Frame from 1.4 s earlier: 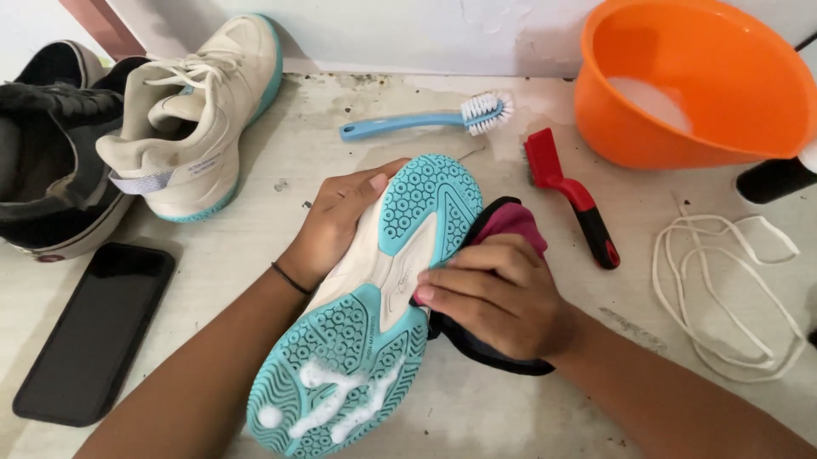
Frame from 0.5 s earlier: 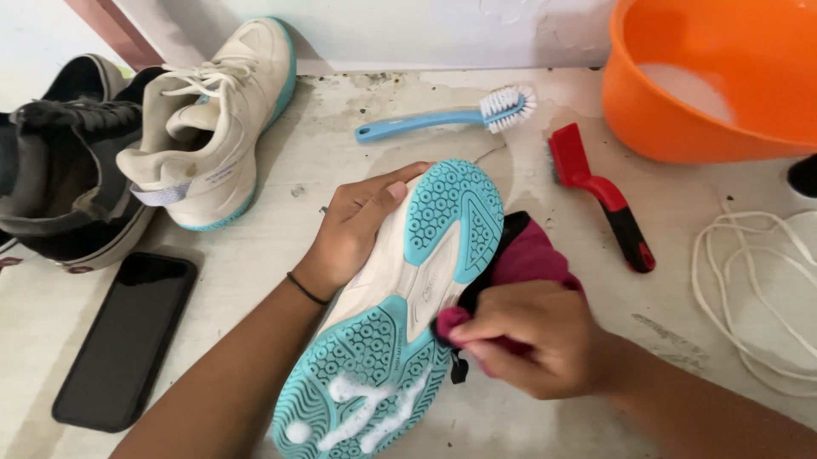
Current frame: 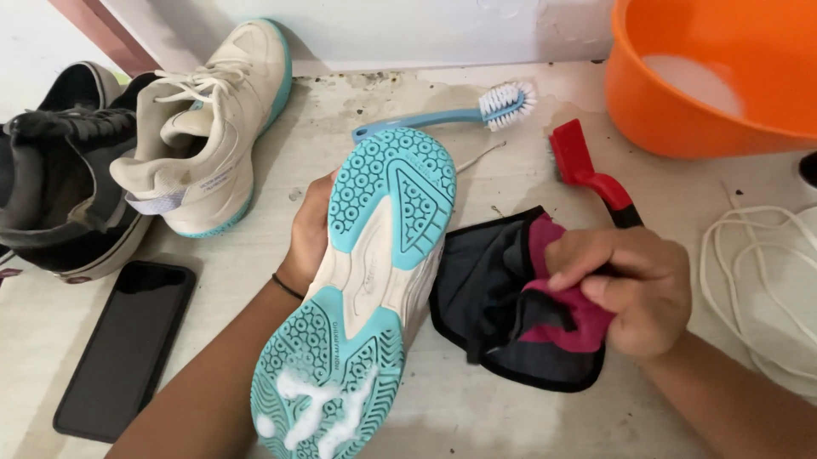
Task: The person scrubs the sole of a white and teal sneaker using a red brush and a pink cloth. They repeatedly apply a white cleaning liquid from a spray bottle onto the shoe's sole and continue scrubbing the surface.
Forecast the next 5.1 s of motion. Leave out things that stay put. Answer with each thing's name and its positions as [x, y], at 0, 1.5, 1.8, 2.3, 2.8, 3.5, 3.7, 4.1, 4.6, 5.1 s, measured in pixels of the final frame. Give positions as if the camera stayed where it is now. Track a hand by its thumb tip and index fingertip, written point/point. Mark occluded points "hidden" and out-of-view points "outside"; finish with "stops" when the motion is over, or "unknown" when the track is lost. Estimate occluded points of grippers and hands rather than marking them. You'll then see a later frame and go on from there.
white and teal sneaker: [356, 291] [402, 313] [404, 318] [400, 325] [401, 328] [402, 329] [398, 328] [409, 326] [385, 309] [394, 318]
pink and black cloth: [521, 300] [503, 307] [509, 316] [520, 282] [524, 279] [524, 332] [531, 289] [519, 302] [530, 289] [545, 284]
left hand: [351, 173]/[374, 196] [407, 192]/[431, 167] [411, 194]/[434, 170] [420, 203]/[438, 183] [423, 201]/[444, 180] [422, 195]/[447, 192] [418, 193]/[442, 211] [418, 190]/[445, 192] [383, 171]/[416, 146] [383, 188]/[415, 157]
right hand: [582, 286]/[556, 283] [463, 305]/[455, 287] [472, 274]/[472, 267] [435, 336]/[439, 333] [445, 331]/[448, 319] [452, 294]/[481, 283] [435, 334]/[461, 317] [454, 289]/[495, 290] [564, 198]/[566, 188] [564, 223]/[584, 214]

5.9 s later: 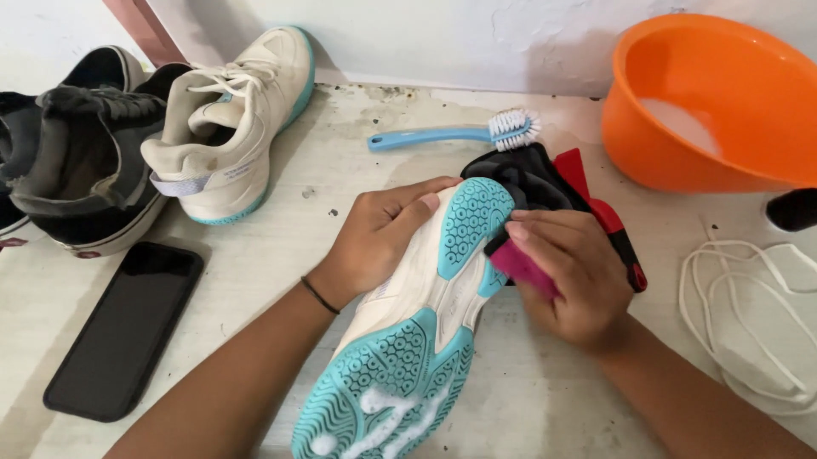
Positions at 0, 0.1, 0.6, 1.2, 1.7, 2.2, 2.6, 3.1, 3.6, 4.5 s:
white and teal sneaker: [407, 319] [406, 318] [406, 321] [405, 320] [405, 323] [404, 324] [401, 327] [401, 326] [403, 323] [379, 286]
pink and black cloth: [523, 217] [524, 207] [512, 209] [509, 214] [506, 231] [495, 219] [496, 224] [493, 213] [501, 224] [546, 319]
left hand: [435, 196]/[460, 185] [435, 195]/[458, 184] [434, 198]/[459, 190] [432, 190]/[451, 177] [430, 190]/[450, 177] [433, 190]/[453, 176] [434, 190]/[455, 179] [438, 199]/[457, 185] [435, 197]/[458, 186] [375, 156]/[406, 143]
right hand: [514, 259]/[517, 232] [528, 230]/[537, 221] [497, 260]/[488, 242] [461, 321]/[438, 275] [491, 314]/[489, 283] [462, 298]/[452, 290] [452, 289]/[450, 282] [471, 293]/[465, 277] [439, 318]/[431, 304] [613, 222]/[651, 171]

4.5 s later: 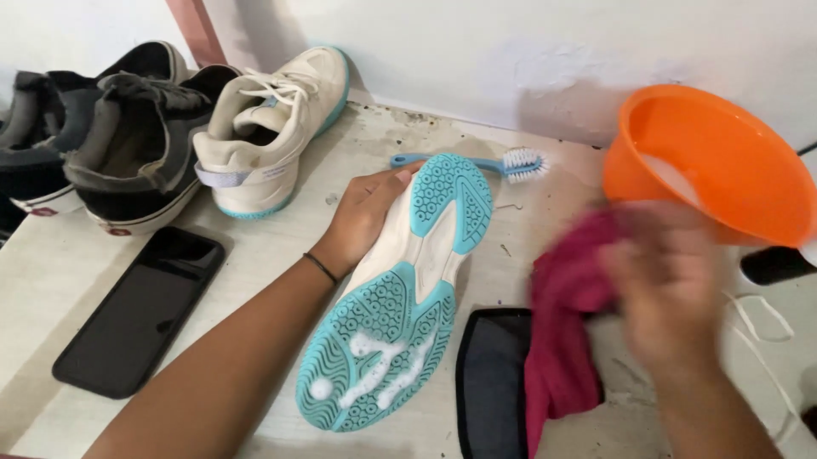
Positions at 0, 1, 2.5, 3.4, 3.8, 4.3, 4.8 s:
pink and black cloth: [549, 331] [516, 360] stops
red brush with black grip: hidden [606, 253] [692, 177] outside [807, 169] [772, 184] [614, 241]
right hand: [610, 250]/[643, 209] [604, 269]/[623, 272] [683, 188]/[687, 183] outside outside [786, 182]/[801, 183] [610, 244]/[622, 234]

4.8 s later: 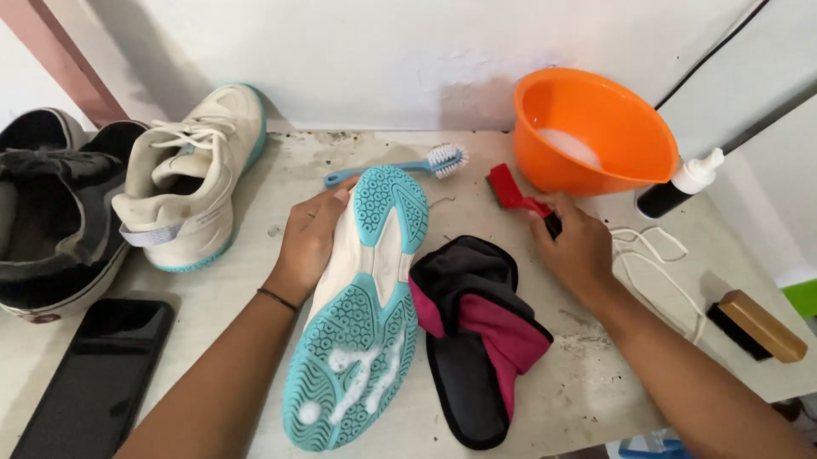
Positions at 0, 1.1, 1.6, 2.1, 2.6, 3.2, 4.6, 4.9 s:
white and teal sneaker: [357, 306] [368, 324] [361, 314] [364, 321] [361, 322] [364, 325] [332, 304] [335, 304]
pink and black cloth: [477, 334] [596, 282] [510, 276] [511, 275] [505, 279] [517, 279] [513, 285] [514, 286]
red brush with black grip: [536, 209] [515, 199] stops
left hand: [344, 188]/[365, 175] [366, 203]/[387, 193] [363, 204]/[383, 193] [364, 207]/[384, 196] [372, 207]/[392, 198] [381, 211]/[399, 201] [329, 195]/[354, 190] [333, 193]/[354, 192]
right hand: [533, 212]/[541, 202] [557, 235]/[582, 240] [418, 287]/[409, 265] [421, 308]/[409, 279] [403, 308]/[382, 287] [442, 304]/[406, 283] [407, 307]/[380, 281] [449, 343]/[414, 346]

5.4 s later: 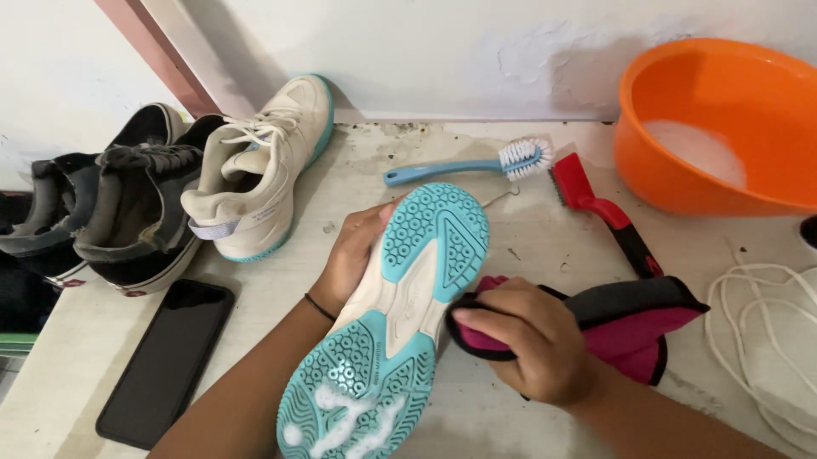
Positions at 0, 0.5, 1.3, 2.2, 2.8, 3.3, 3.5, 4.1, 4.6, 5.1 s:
white and teal sneaker: [384, 321] [383, 321] [374, 291] [391, 283] [411, 306] [412, 316] [407, 316] [398, 307] [395, 305] [389, 306]
pink and black cloth: [590, 325] [578, 328] [540, 398] stops
black spray bottle with white pump: [811, 231] [811, 231] [811, 231] [606, 308] [473, 358] [481, 348] [471, 357] [501, 342] [525, 321] outside
left hand: [393, 206]/[426, 192] [387, 201]/[417, 184] [349, 175]/[377, 156] [353, 178]/[378, 160] [386, 192]/[405, 170] [389, 200]/[413, 180] [384, 199]/[414, 187] [375, 188]/[400, 169] [373, 186]/[398, 168] [372, 190]/[395, 174]
right hand: [483, 333]/[467, 309] [451, 338]/[437, 304] [812, 177]/[809, 194] unknown

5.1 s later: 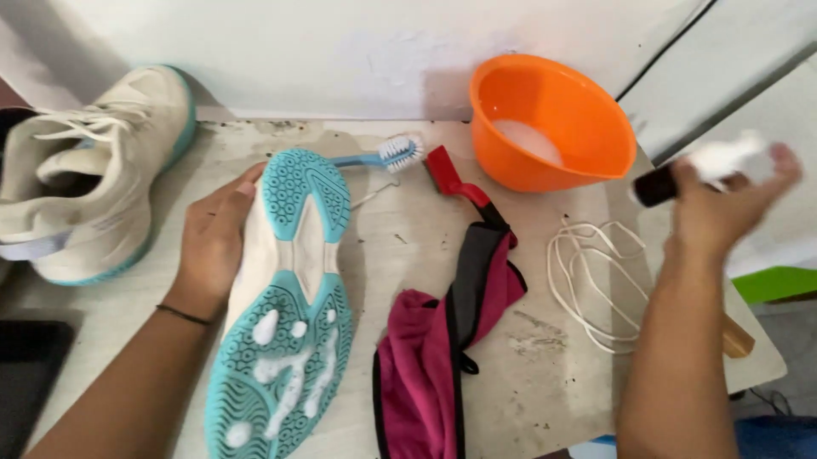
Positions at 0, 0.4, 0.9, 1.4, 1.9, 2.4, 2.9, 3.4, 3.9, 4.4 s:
white and teal sneaker: [282, 306] [286, 307] [287, 309] [287, 304] [293, 305] [308, 306] [308, 303] [313, 310] [313, 319] [310, 323]
red brush with black grip: [472, 194] [472, 194] [464, 195] [469, 207] [385, 299] [378, 337] [373, 319] [383, 316] [381, 337] [372, 349]
black spray bottle with white pump: [696, 171] [597, 195] stops
left hand: [249, 185]/[273, 169] [249, 185]/[273, 168] [254, 182]/[282, 164] [287, 182]/[287, 158] [321, 194]/[300, 166] [345, 202]/[315, 172] [349, 204]/[318, 176] [360, 209]/[318, 183] [360, 212]/[313, 203] [352, 212]/[311, 182]
right hand: [686, 159]/[778, 147] [632, 183]/[722, 139] [459, 206]/[462, 179] [465, 207]/[464, 190] [380, 316]/[382, 291] [358, 326]/[390, 325] [352, 316]/[380, 317] [361, 308]/[388, 313] [372, 302]/[407, 321] [362, 299]/[404, 311]

